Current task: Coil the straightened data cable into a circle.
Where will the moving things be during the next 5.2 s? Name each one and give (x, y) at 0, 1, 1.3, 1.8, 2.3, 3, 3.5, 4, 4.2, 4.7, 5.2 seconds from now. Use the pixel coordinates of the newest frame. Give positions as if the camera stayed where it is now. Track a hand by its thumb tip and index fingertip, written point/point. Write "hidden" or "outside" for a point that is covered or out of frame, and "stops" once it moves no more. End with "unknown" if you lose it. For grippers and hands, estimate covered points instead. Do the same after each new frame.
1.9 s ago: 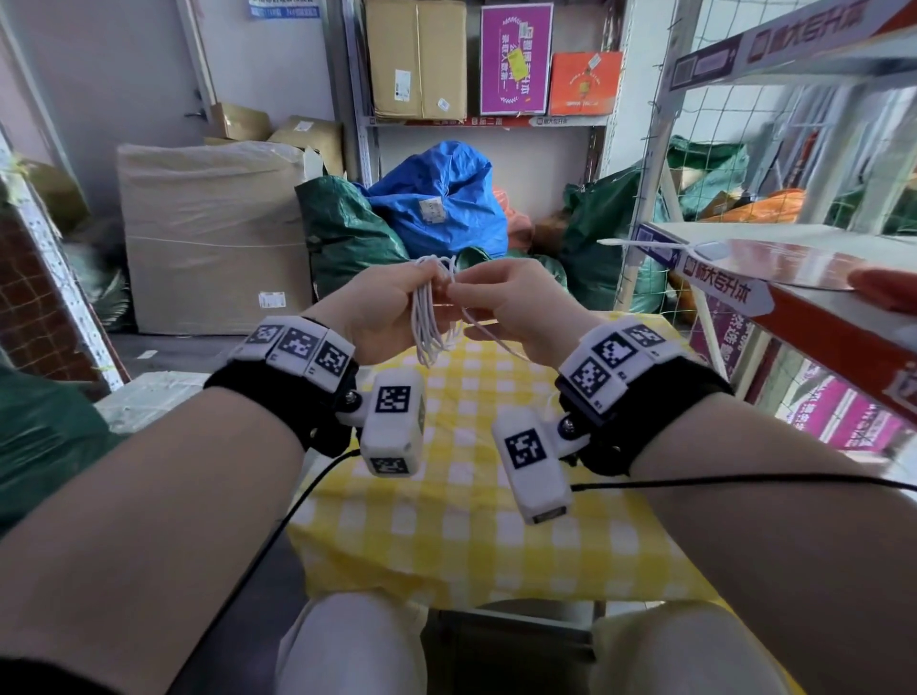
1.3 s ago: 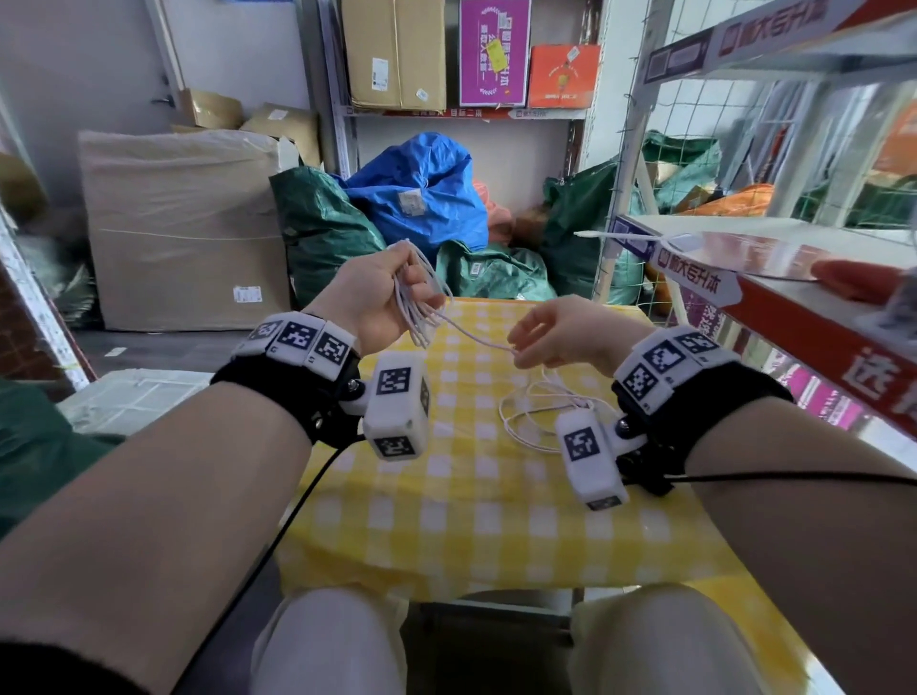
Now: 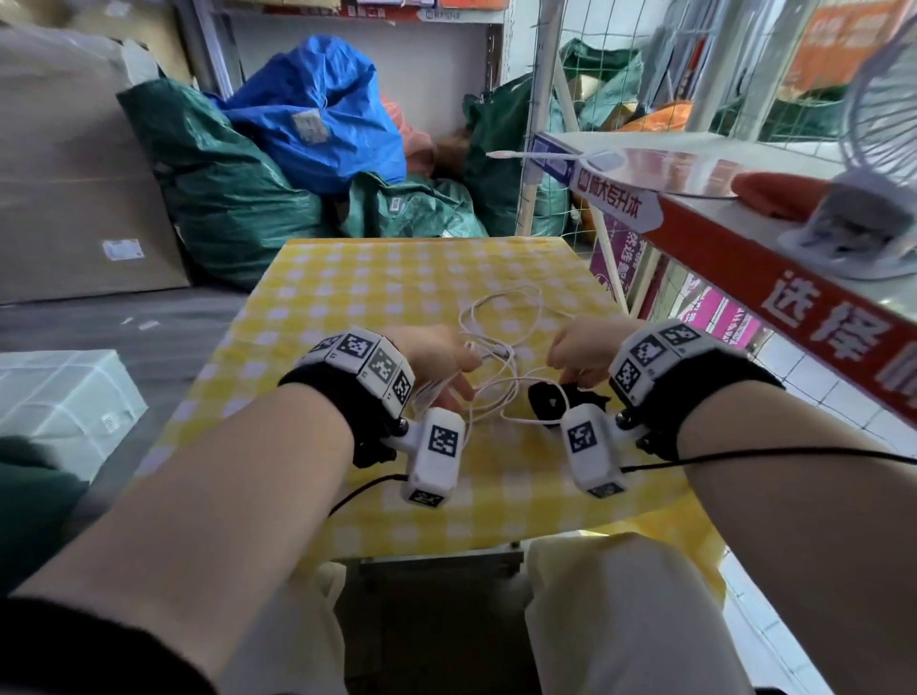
white data cable: (484, 365) (458, 363) (388, 359) (318, 369) (301, 298) (256, 198) (126, 198) (285, 292) (279, 262) (278, 243) (304, 254)
black velcro tie: (556, 401) (565, 350) (473, 303) (366, 320) stops
left hand: (481, 357)/(473, 378) (453, 352)/(443, 377) (395, 330)/(381, 346) (330, 322)/(320, 336) (289, 237)/(293, 259) (192, 88)/(206, 123) (87, 84)/(119, 123) (303, 205)/(303, 246) (265, 176)/(305, 210) (219, 159)/(222, 190) (228, 137)/(224, 211)
right hand: (555, 362)/(560, 369) (570, 344)/(592, 351) (473, 291)/(486, 300) (381, 299)/(394, 286) (351, 322)/(352, 365) (390, 403)/(386, 391) (460, 270)/(500, 299) (362, 206)/(346, 215) (289, 230)/(258, 208) (325, 214)/(364, 224) (307, 221)/(313, 271)

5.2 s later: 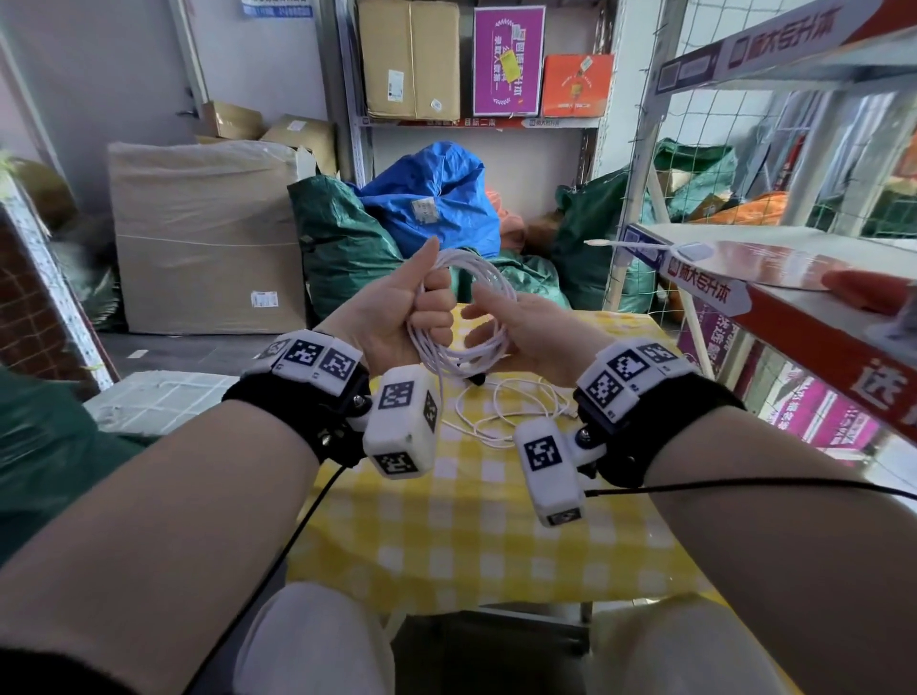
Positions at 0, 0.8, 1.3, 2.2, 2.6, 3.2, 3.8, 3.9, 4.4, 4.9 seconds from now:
white data cable: (463, 312) (344, 300) (387, 349) (402, 338) (407, 333) (440, 345) (346, 322) (333, 323) (394, 345) (424, 370)
left hand: (431, 237)/(425, 282) (321, 258)/(353, 296) (381, 291)/(371, 317) (385, 274)/(392, 304) (364, 263)/(389, 300) (423, 280)/(415, 318) (310, 273)/(292, 310) (296, 274)/(277, 314) (383, 286)/(363, 318) (424, 290)/(438, 339)
right hand: (467, 290)/(463, 325) (519, 383)/(543, 405) (513, 345)/(508, 346) (412, 345)/(421, 366) (437, 339)/(446, 373) (458, 318)/(463, 347) (500, 375)/(528, 392) (520, 366)/(547, 389) (552, 337)/(546, 348) (423, 333)/(420, 333)

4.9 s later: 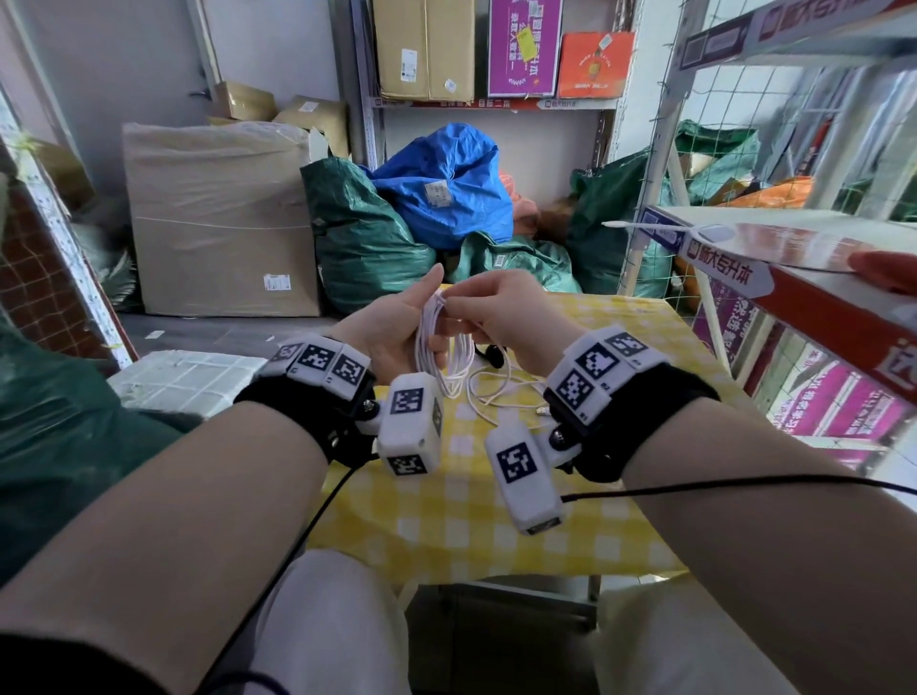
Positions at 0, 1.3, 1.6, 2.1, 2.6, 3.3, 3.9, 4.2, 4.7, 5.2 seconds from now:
white data cable: (444, 344) (415, 327) (424, 367) (415, 357) (415, 337) (410, 300) (430, 376) (421, 376) (421, 356) (451, 332)
left hand: (445, 265)/(458, 313) (406, 264)/(411, 299) (428, 302)/(415, 341) (428, 300)/(443, 344) (410, 281)/(420, 299) (394, 254)/(421, 275) (439, 321)/(431, 353) (435, 326)/(440, 363) (440, 298)/(445, 340) (440, 286)/(441, 300)
right hand: (444, 308)/(441, 307) (506, 358)/(556, 366) (530, 321)/(574, 344) (466, 315)/(451, 326) (435, 344)/(430, 357) (477, 353)/(511, 376) (511, 326)/(554, 337) (502, 314)/(491, 333) (439, 329)/(435, 349) (453, 323)/(472, 311)

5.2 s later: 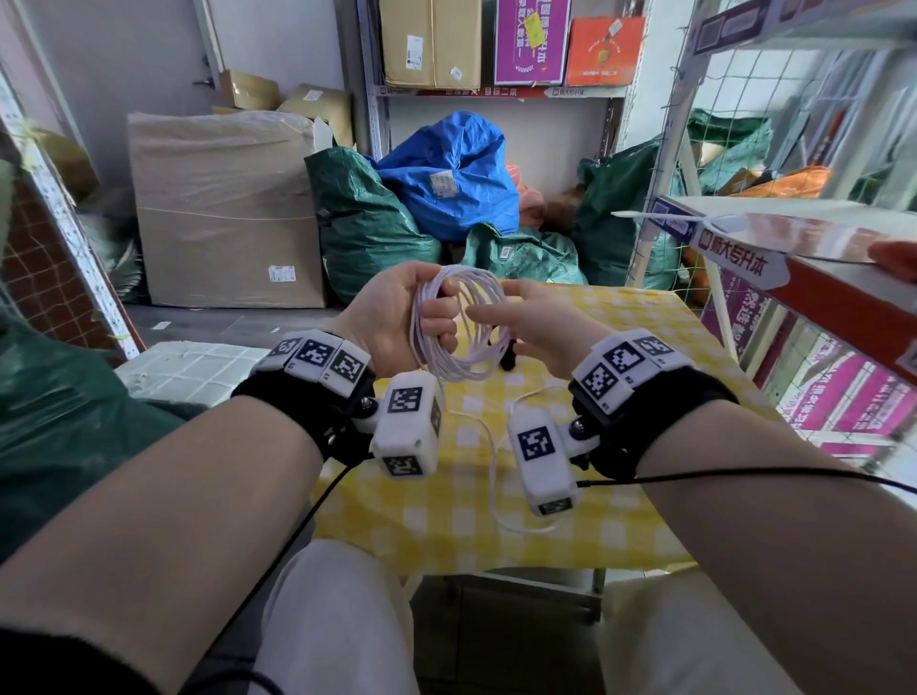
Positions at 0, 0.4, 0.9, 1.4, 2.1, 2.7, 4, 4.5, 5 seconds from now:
white data cable: (460, 322) (481, 318) (454, 272) (435, 297) (422, 366) (419, 333) (370, 255) (405, 284) (428, 324)
left hand: (449, 275)/(450, 290) (454, 264)/(458, 296) (401, 212)/(422, 236) (412, 225)/(414, 261) (443, 328)/(407, 345) (441, 288)/(414, 312) (319, 198)/(336, 218) (399, 222)/(402, 253) (473, 316)/(467, 340)
right hand: (461, 314)/(481, 301) (494, 290)/(502, 301) (450, 357)/(440, 384) (492, 331)/(533, 350) (529, 306)/(594, 326) (522, 297)/(525, 320) (491, 344)/(493, 358) (502, 327)/(510, 335) (471, 310)/(466, 313)

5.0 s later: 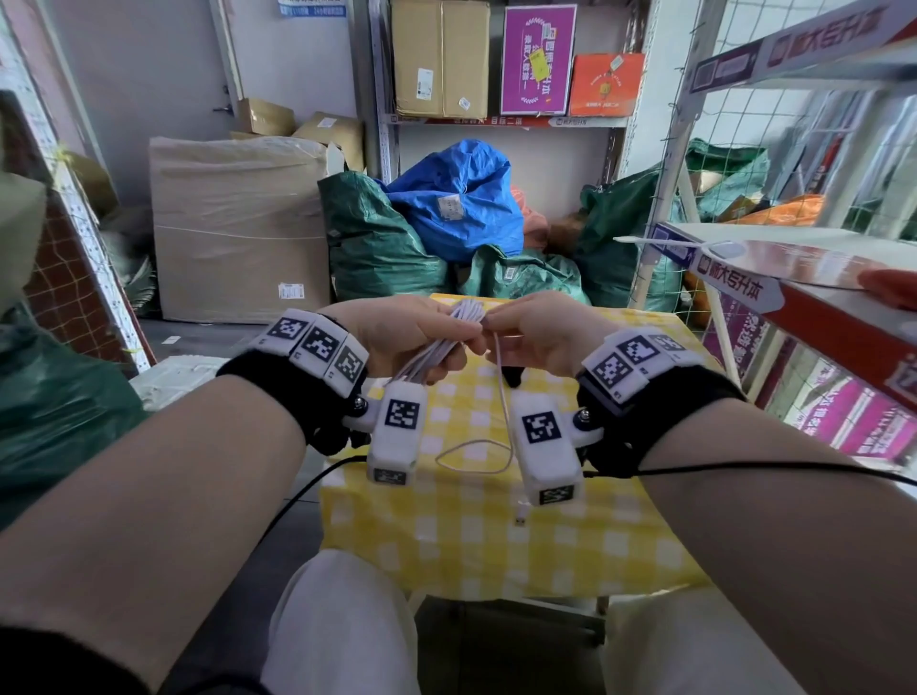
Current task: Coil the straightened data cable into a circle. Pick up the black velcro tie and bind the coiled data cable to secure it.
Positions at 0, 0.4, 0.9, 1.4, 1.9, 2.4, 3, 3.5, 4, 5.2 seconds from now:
white data cable: (441, 341) (445, 346) (432, 312) (415, 290) (421, 315) (439, 358) (467, 377) (491, 349) (505, 352) (457, 373)
black velcro tie: (512, 375) (512, 375) (512, 375) (512, 375) (512, 375) (512, 375) (512, 375) (512, 375) (512, 375) (505, 350)
left hand: (484, 334)/(478, 356) (484, 331)/(482, 355) (439, 261)/(446, 282) (389, 223)/(396, 258) (427, 268)/(411, 292) (454, 297)/(447, 347) (491, 334)/(479, 349) (491, 281)/(484, 316) (484, 317)/(487, 328) (458, 336)/(460, 348)
right hand: (482, 328)/(477, 331) (484, 320)/(479, 304) (467, 378)/(453, 369) (509, 395)/(511, 398) (532, 369)/(539, 365) (519, 304)/(515, 315) (468, 313)/(464, 309) (492, 331)/(492, 333) (508, 322)/(518, 328) (520, 352)/(521, 342)

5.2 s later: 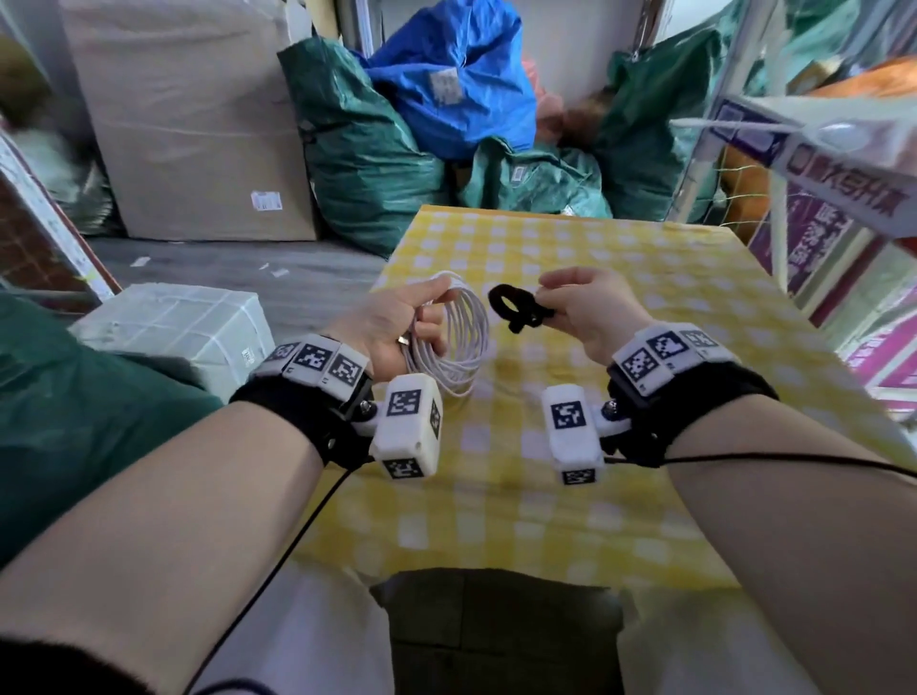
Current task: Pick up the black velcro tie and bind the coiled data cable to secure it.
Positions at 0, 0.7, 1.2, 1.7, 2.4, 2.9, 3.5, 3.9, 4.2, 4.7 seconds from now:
white data cable: (450, 334) (480, 370) (485, 358) (449, 333) (467, 340) (458, 353) (474, 362) (474, 371) (474, 373) (433, 338)
black velcro tie: (519, 307) (530, 359) (536, 372) (509, 341) (504, 387) (508, 342) (502, 342) (490, 353) (485, 363) (566, 366)
left hand: (450, 280)/(453, 299) (504, 313)/(505, 322) (506, 316)/(512, 323) (449, 287)/(437, 282) (488, 298)/(491, 299) (483, 300)/(476, 307) (489, 325)/(489, 330) (481, 336)/(487, 334) (476, 346)/(487, 342) (455, 308)/(453, 316)
right hand: (537, 298)/(540, 285) (533, 340)/(506, 288) (512, 362)/(515, 347) (586, 353)/(544, 342) (481, 378)/(480, 353) (517, 320)/(516, 312) (524, 333)/(498, 321) (525, 344)/(496, 327) (529, 350)/(497, 344) (567, 317)/(565, 338)

